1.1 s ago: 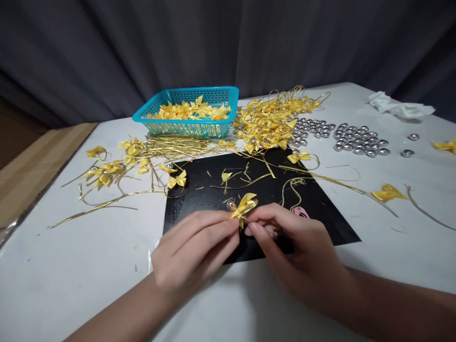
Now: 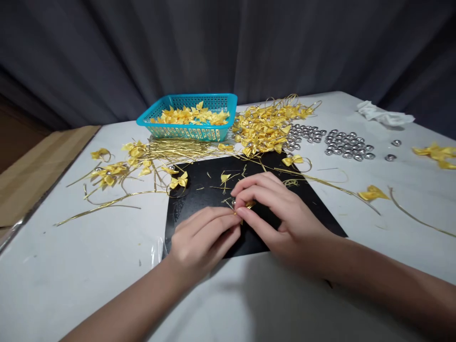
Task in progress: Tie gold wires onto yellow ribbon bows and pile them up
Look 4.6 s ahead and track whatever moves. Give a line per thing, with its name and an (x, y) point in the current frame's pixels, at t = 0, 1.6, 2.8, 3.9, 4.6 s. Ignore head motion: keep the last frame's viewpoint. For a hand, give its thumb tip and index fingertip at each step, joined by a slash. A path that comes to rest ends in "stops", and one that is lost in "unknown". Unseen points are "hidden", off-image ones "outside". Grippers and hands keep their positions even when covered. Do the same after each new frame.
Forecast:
yellow ribbon bow with silver bead: (246, 205) (238, 203) (238, 210) (237, 211) (244, 203)
thin gold wire: hidden (276, 180) (246, 217) (305, 212) hidden
left hand: (237, 224)/(243, 225) (232, 214)/(237, 217) (238, 212)/(222, 210) (239, 215)/(224, 208) (241, 209)/(238, 197)

